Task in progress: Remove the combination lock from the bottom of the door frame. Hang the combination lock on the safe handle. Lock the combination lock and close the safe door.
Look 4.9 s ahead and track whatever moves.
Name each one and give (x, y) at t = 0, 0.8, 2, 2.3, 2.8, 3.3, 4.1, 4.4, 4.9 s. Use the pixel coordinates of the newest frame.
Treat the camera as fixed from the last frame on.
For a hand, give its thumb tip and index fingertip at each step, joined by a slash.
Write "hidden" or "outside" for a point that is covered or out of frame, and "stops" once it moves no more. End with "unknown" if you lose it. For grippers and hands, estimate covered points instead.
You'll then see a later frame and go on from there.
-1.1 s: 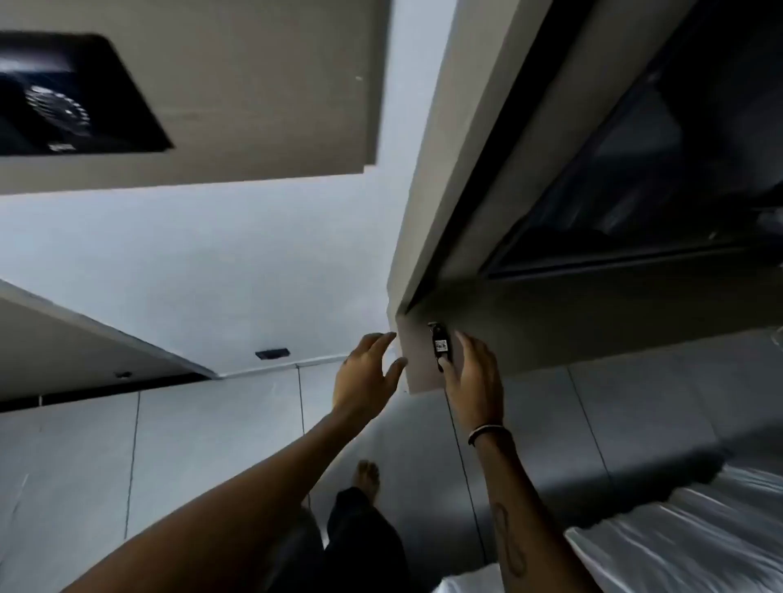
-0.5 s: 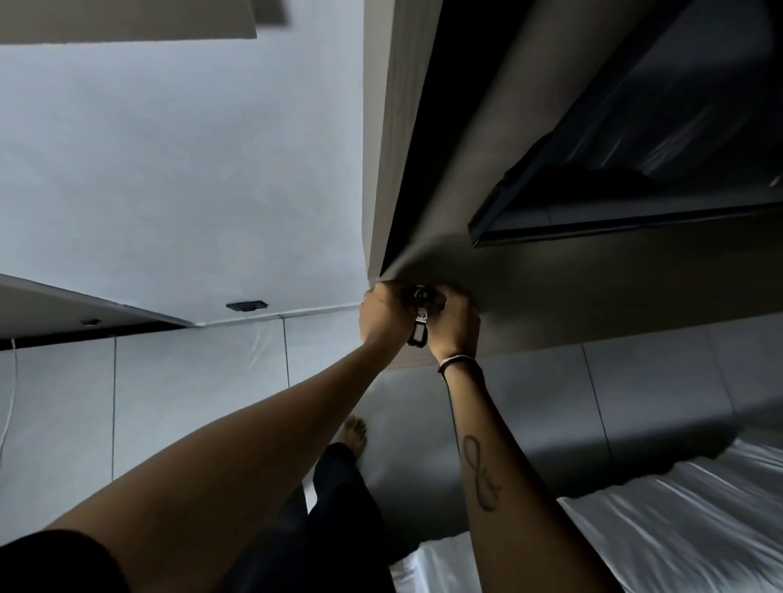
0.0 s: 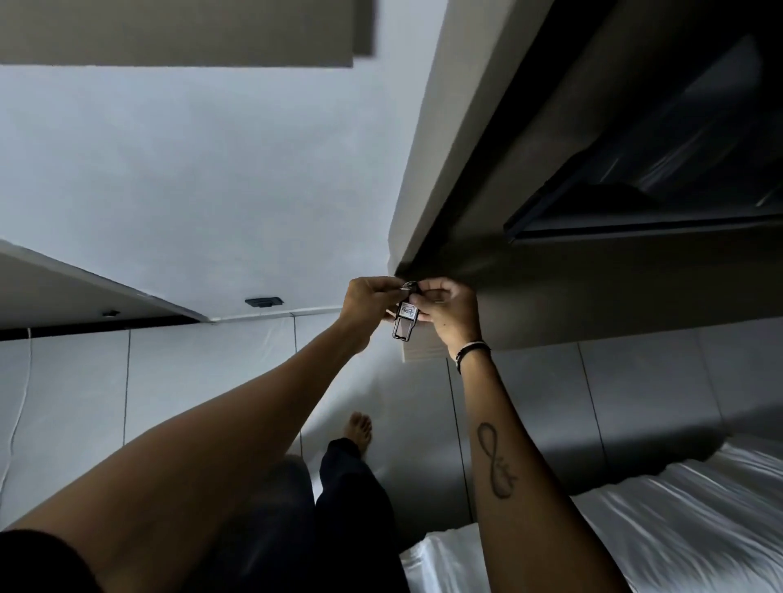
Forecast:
black key fob with white label and key ring: (407, 313) outside hidden hidden hidden outside outside outside outside
left hand: (401, 298)/(407, 294) outside unknown
right hand: (415, 304)/(418, 295) outside unknown

